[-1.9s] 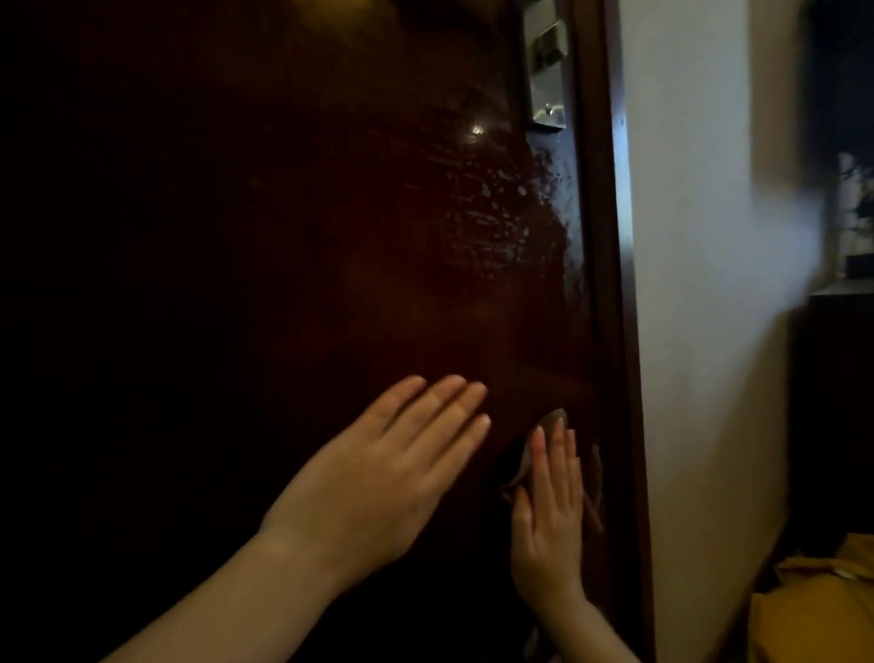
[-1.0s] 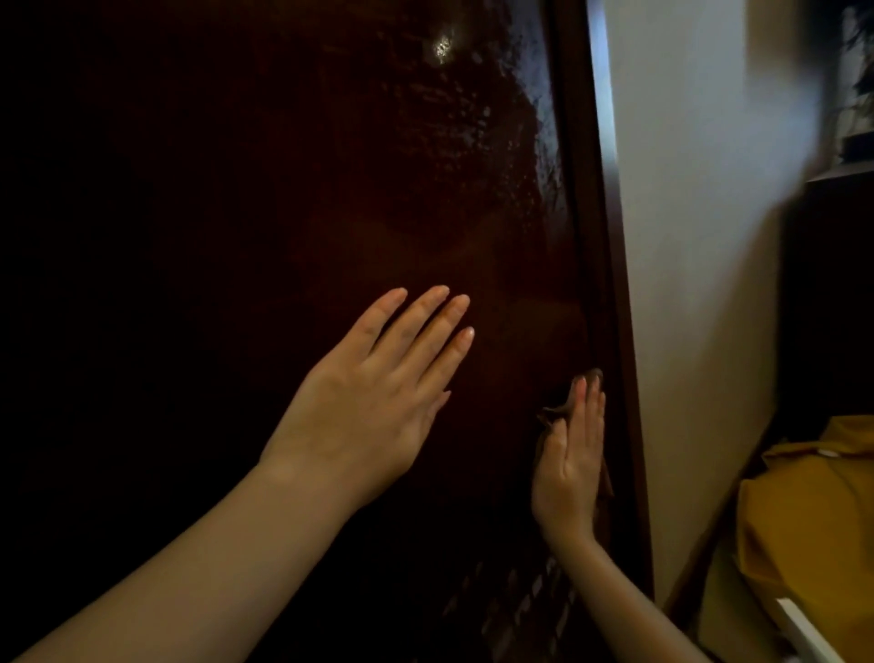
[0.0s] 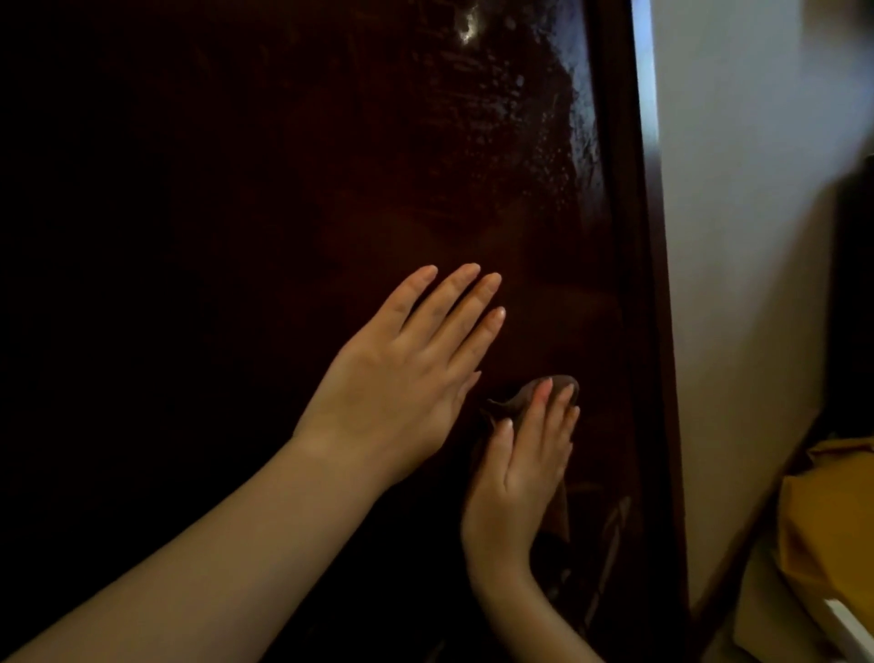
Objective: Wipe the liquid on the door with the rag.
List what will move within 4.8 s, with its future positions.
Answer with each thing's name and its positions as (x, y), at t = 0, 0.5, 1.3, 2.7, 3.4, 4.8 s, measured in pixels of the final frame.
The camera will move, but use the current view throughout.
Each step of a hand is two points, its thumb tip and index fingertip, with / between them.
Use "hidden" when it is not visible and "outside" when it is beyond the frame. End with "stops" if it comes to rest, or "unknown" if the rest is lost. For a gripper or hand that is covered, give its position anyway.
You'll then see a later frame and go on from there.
brown cloth rag: (537, 437) (585, 500) (593, 490) (524, 563) (479, 564) outside
left hand: (483, 368)/(498, 293) (490, 369)/(510, 289) (498, 372)/(521, 291) (465, 428)/(483, 349) (375, 510)/(404, 424) outside/(44, 551)
right hand: (509, 430)/(547, 380) (567, 475)/(603, 445) (586, 459)/(612, 435) (501, 528)/(544, 490) (437, 557)/(490, 499) outside/(359, 608)

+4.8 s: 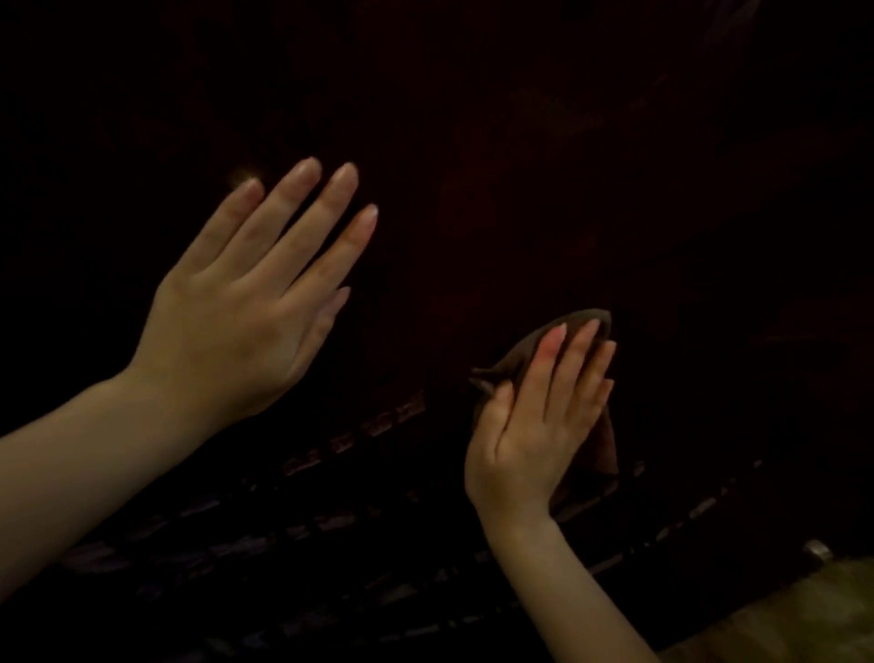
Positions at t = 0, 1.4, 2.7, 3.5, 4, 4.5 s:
brown cloth rag: (557, 398) (387, 441) (211, 572) (63, 565) (68, 537) (113, 518)
left hand: (348, 272)/(365, 190) (176, 368)/(186, 291) outside outside/(46, 645) (156, 598)/(37, 538) (190, 480)/(93, 451)
right hand: (513, 376)/(569, 322) (331, 432)/(384, 372) (153, 576)/(153, 511) outside/(45, 474) unknown

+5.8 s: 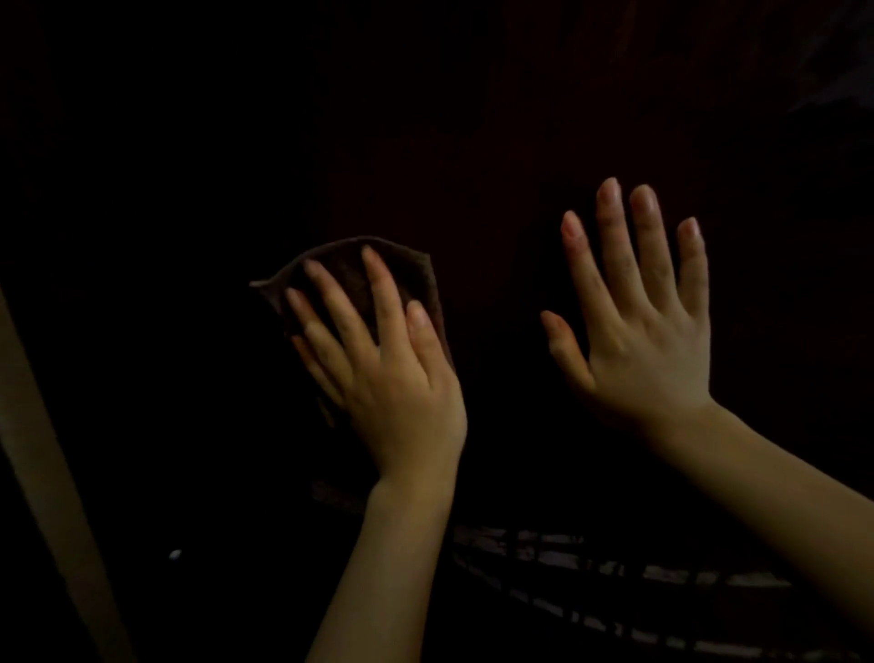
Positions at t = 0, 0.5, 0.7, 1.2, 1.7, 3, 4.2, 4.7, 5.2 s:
brown cloth rag: (362, 316) (318, 500) (326, 491) (350, 462) (400, 420) (506, 543) (659, 387) (763, 424) (738, 481)
left hand: (408, 306)/(357, 257) outside/(316, 607) unknown
right hand: (544, 295)/(576, 199) (491, 315)/(535, 219) (502, 332)/(538, 241) (540, 348)/(561, 258) (658, 381)/(759, 305) (751, 419)/(871, 367) (710, 497)/(753, 454) (741, 383)/(793, 369) (731, 454)/(736, 420)

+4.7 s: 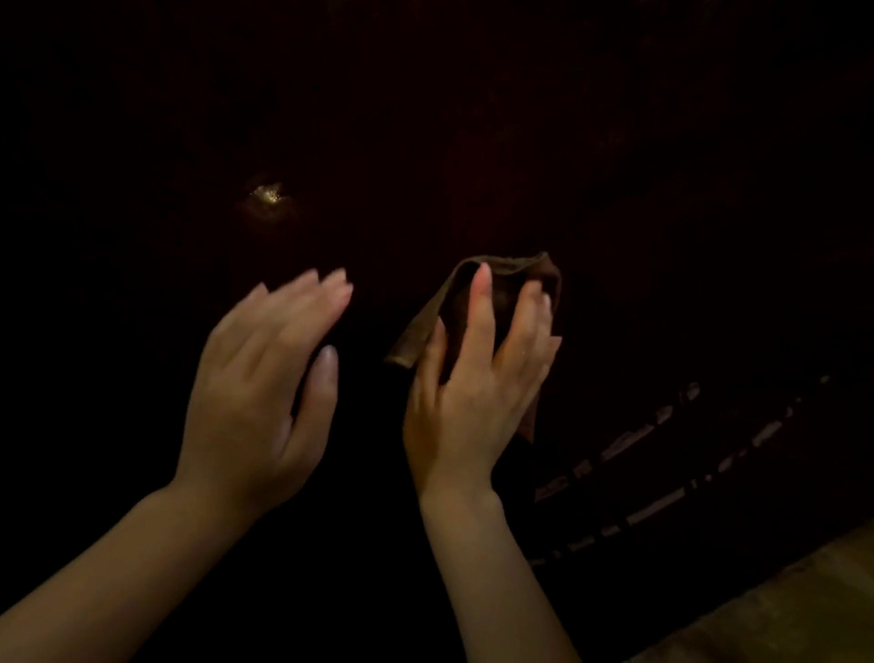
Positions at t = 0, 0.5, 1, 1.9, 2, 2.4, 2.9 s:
brown cloth rag: (492, 335) (490, 403) (511, 424) (561, 429) (587, 444) (640, 419) (683, 430)
left hand: (333, 336)/(336, 267) (384, 353)/(368, 266) (380, 353)/(372, 270) (525, 372)/(552, 309) (519, 373)/(550, 307) (509, 377)/(550, 316) (511, 375)/(549, 315)
right hand: (447, 314)/(490, 269) (455, 390)/(478, 342) (467, 419)/(500, 374) (506, 432)/(547, 377) (544, 446)/(583, 397) (590, 404)/(649, 366) (642, 420)/(701, 385)

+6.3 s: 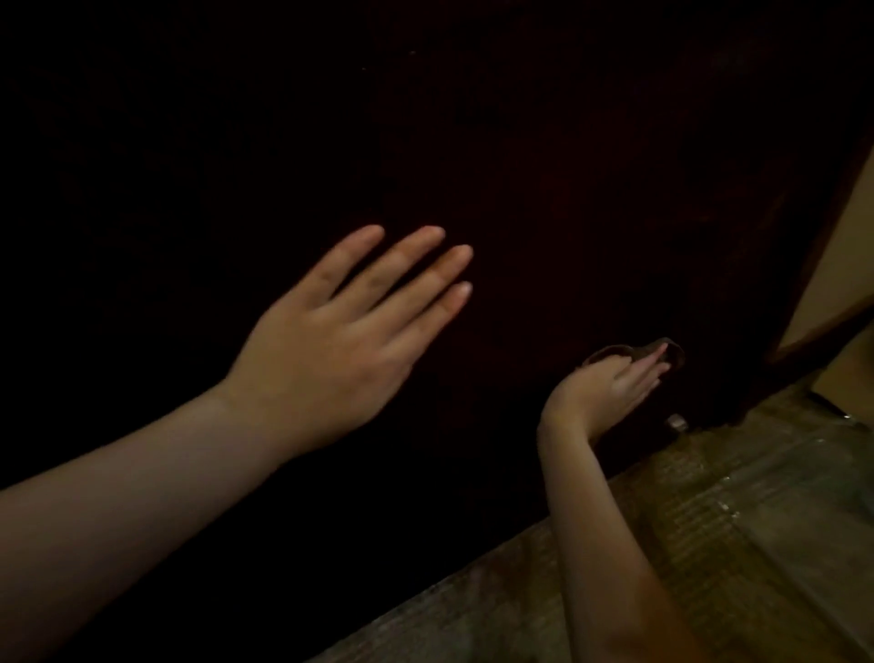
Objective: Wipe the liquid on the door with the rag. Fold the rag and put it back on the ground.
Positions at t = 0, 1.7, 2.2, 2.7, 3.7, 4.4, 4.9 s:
brown cloth rag: hidden hidden hidden (518, 484) (550, 557) (542, 515) (710, 422)
left hand: (414, 327)/(457, 263) (293, 386)/(345, 319) (129, 468)/(187, 392) (400, 408)/(429, 431) (551, 485)/(554, 524) (472, 467)/(465, 444) (659, 435)/(663, 381)

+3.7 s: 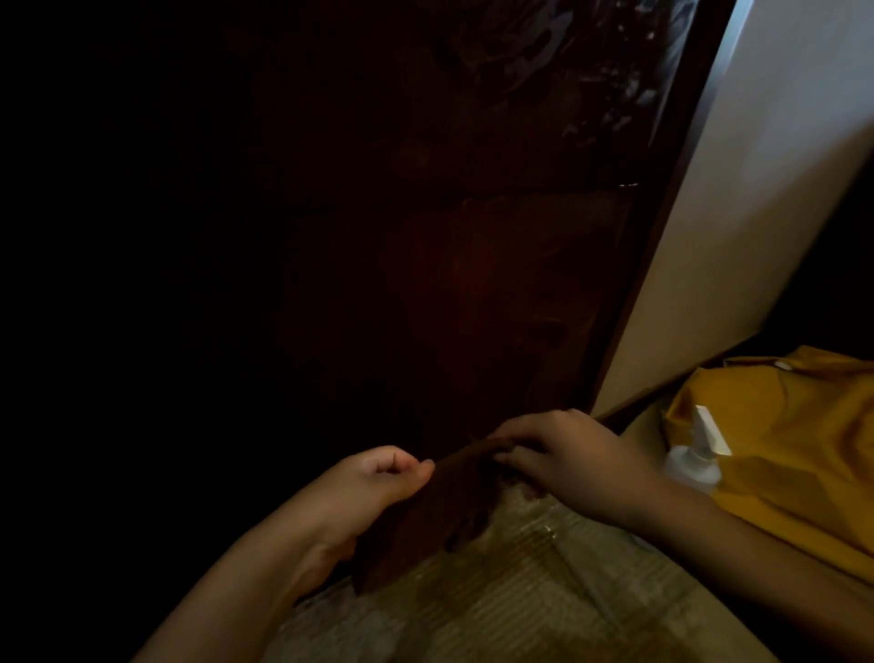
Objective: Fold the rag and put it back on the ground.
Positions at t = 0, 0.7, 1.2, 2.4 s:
brown cloth rag: (434, 509) (432, 485) (529, 432) (616, 559)
left hand: (441, 462)/(439, 489) (390, 455)/(389, 438) (501, 429)/(506, 402) (613, 563)/(573, 527)
right hand: (488, 445)/(473, 457) (478, 416)/(464, 423) (560, 425)/(548, 400) (616, 527)/(604, 484)

